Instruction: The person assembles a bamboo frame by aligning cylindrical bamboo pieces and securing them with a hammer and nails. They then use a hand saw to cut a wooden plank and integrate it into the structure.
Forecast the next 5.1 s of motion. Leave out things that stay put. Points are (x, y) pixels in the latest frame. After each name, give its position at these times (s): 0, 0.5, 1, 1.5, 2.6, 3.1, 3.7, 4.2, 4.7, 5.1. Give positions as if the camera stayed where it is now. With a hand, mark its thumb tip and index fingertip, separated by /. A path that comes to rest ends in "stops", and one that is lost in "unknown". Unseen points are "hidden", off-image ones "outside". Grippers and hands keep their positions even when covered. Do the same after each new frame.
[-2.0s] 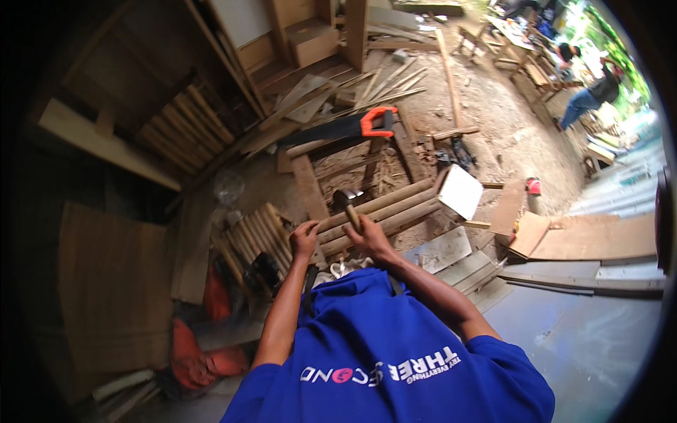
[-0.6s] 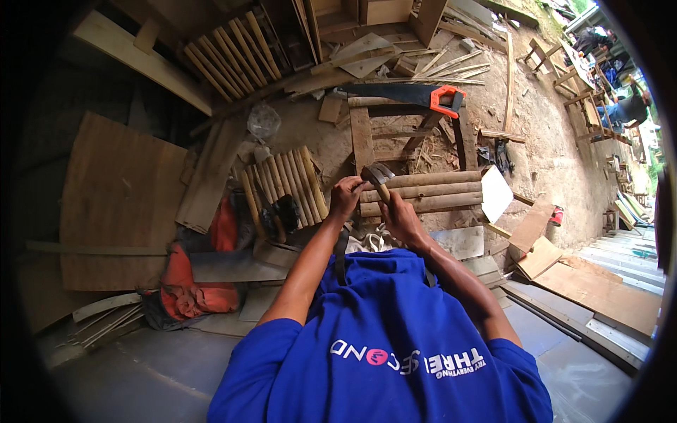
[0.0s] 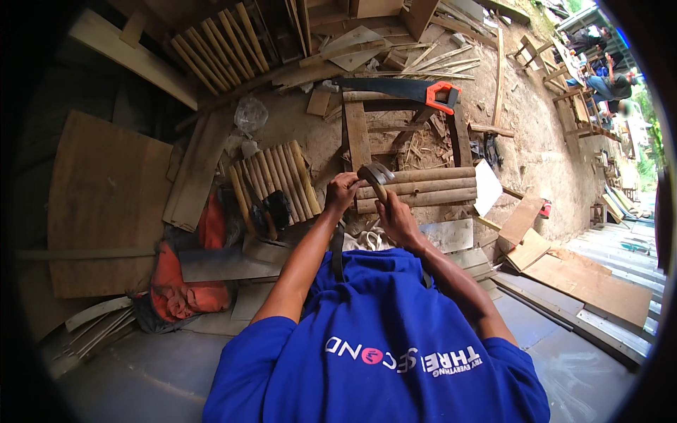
claw hammer with wooden handle: (378, 185) (378, 188) (382, 190) (378, 188) (382, 192) (380, 187) (379, 195) (397, 191) (375, 196) (376, 194)
left hand: (363, 182)/(361, 179) (363, 183)/(360, 178) (363, 183)/(363, 179) (365, 183)/(363, 178) (358, 173)/(358, 181) (359, 176)/(363, 184) (355, 177)/(362, 186) (346, 179)/(349, 190) (342, 178)/(349, 190) (339, 179)/(351, 189)
right hand: (380, 204)/(386, 196) (379, 204)/(383, 195) (380, 208)/(386, 197) (379, 209)/(385, 201) (376, 209)/(383, 198) (375, 206)/(382, 200) (377, 211)/(382, 209) (384, 205)/(390, 192) (374, 213)/(380, 206) (374, 213)/(379, 210)

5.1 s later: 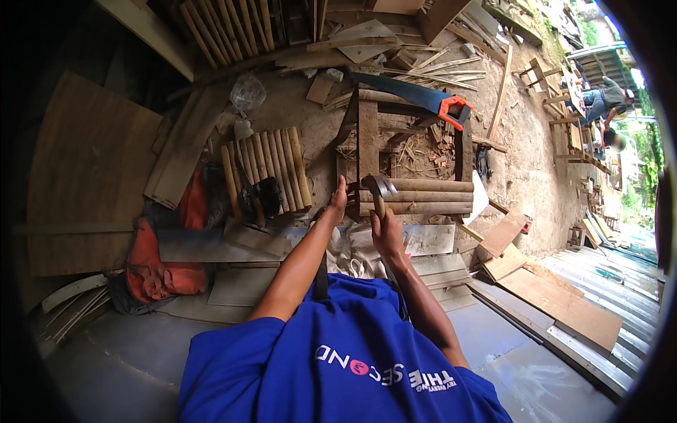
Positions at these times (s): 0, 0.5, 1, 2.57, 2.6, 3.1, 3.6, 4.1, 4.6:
claw hammer with wooden handle: (379, 198) (372, 205) (390, 201) (330, 225) (325, 227) (286, 195) (284, 185) stops
left hand: (338, 175)/(346, 185) (337, 176)/(346, 188) (338, 174)/(343, 188) (299, 212)/(304, 212) (295, 215)/(298, 216) (285, 184)/(275, 185) (276, 178)/(269, 180) (272, 218)/(260, 218) (249, 202)/(253, 217)
right hand: (375, 217)/(379, 214) (368, 222)/(376, 217) (380, 214)/(386, 215) (373, 191)/(379, 177) (372, 189)/(379, 173) (346, 185)/(361, 158) (357, 187)/(363, 162) (358, 185)/(362, 161) (347, 184)/(355, 161)

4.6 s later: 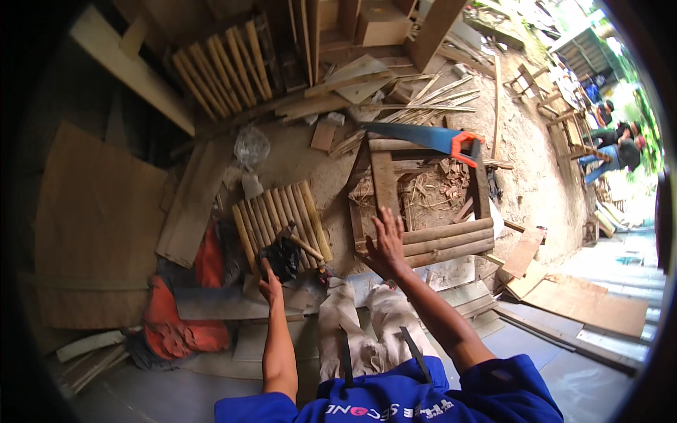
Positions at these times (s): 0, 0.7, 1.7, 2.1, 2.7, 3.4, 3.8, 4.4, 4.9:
machete with wooden handle: (261, 259) (386, 214) stops
long flat bamboo strip: hidden hidden hidden hidden hidden (405, 139) (405, 139) (406, 147) (438, 112)
left hand: (269, 263)/(274, 277) (397, 266)/(378, 255) (453, 226)/(449, 221) (509, 207)/(504, 205) (495, 191)/(493, 190) (450, 135)/(451, 136) (421, 142)/(419, 144) (435, 154)/(434, 156) (462, 125)/(461, 128)
right hand: (369, 240)/(375, 216) (440, 278)/(444, 268) (496, 237)/(496, 234) (520, 216)/(517, 216) (511, 186)/(507, 185) (465, 132)/(464, 132) (432, 132)/(430, 128) (442, 129)/(437, 126) (494, 119)/(494, 120)

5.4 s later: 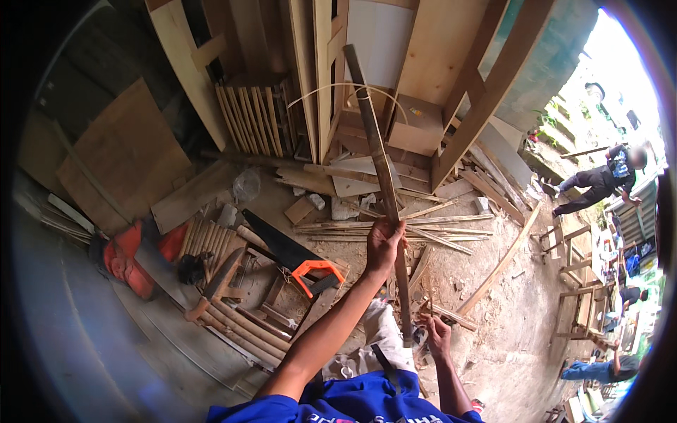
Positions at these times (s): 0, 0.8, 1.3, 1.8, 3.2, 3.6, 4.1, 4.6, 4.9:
hand saw with orange handle: (291, 254) (291, 254) (288, 254) (287, 257) (187, 253) (180, 270) stops
machete with wooden handle: (219, 280) (219, 280) (219, 280) (219, 280) (219, 280) (219, 280) (234, 277) (243, 316) (280, 350)
long flat bamboo strip: (387, 196) (331, 275) (228, 268) (217, 282) (161, 295) (166, 284) (169, 255) (134, 213) (164, 211)
left hand: (403, 222)/(400, 223) (323, 313)/(322, 304) (228, 347)/(234, 339) (204, 342)/(212, 343) (158, 331)/(157, 332) (156, 321)/(156, 323) (146, 282)/(151, 285) (107, 253)/(122, 260) (122, 243)/(147, 259)
right hand: (429, 319)/(421, 318) (383, 224)/(378, 237) (332, 284)/(328, 261) (325, 299)/(324, 282) (204, 288)/(205, 280) (193, 285)/(196, 280) (219, 301)/(238, 304) (233, 338)/(243, 339) (260, 375)/(273, 372)

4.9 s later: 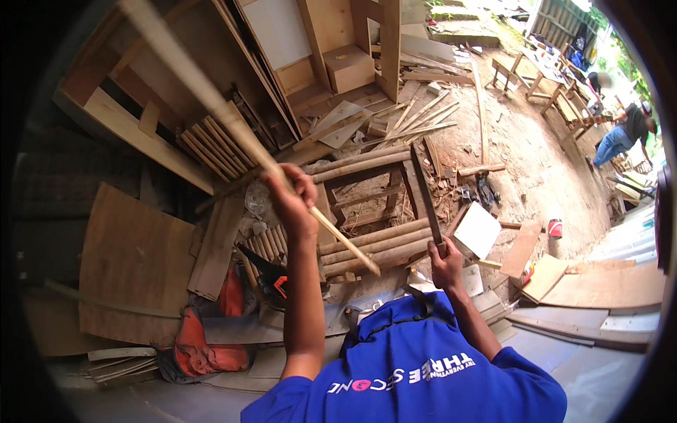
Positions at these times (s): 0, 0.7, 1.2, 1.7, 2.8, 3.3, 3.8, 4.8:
machete with wooden handle: (427, 201) (476, 80) (471, 117) (452, 175) (382, 193) (408, 195) stops
long flat bamboo strip: (264, 159) (444, 150) (411, 173) (380, 121) (402, 201) (402, 209) (383, 185) (386, 201)
left hand: (258, 175)/(295, 173) (427, 162)/(448, 184) (357, 247)/(352, 224) (297, 32)/(325, 88) (375, 247)/(381, 215) (362, 271)/(378, 231) (340, 221)/(363, 186) (337, 242)/(360, 204)
right hand: (431, 244)/(435, 237) (452, 104)/(455, 105) (448, 121)/(452, 126) (454, 201)/(456, 206) (425, 232)/(426, 223) (431, 223)/(436, 219) (430, 223)/(433, 217) (429, 219)/(432, 214)

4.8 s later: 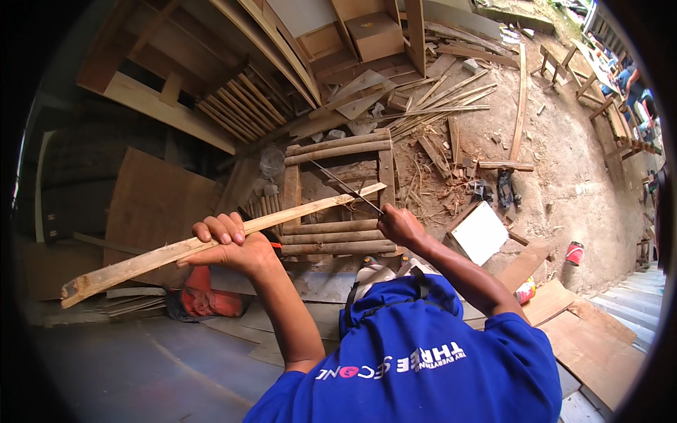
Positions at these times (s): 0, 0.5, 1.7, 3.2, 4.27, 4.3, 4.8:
machete with wooden handle: (352, 191) (366, 190) (386, 205) (376, 190) (357, 197) (346, 196) (406, 210)
long flat bamboo strip: (238, 231) (245, 224) (241, 207) (230, 201) (239, 179) (239, 178) (232, 167)
left hand: (172, 266)/(208, 235) (170, 261)/(206, 230) (164, 232)/(205, 208) (165, 212)/(202, 202) (167, 183)/(186, 159) (168, 182)/(187, 159) (168, 166)/(192, 147)
right hand: (380, 224)/(386, 219) (393, 215)/(400, 209) (413, 230)/(419, 225) (399, 224)/(407, 220) (388, 237)/(395, 230) (378, 240)/(384, 231) (415, 238)/(424, 237)

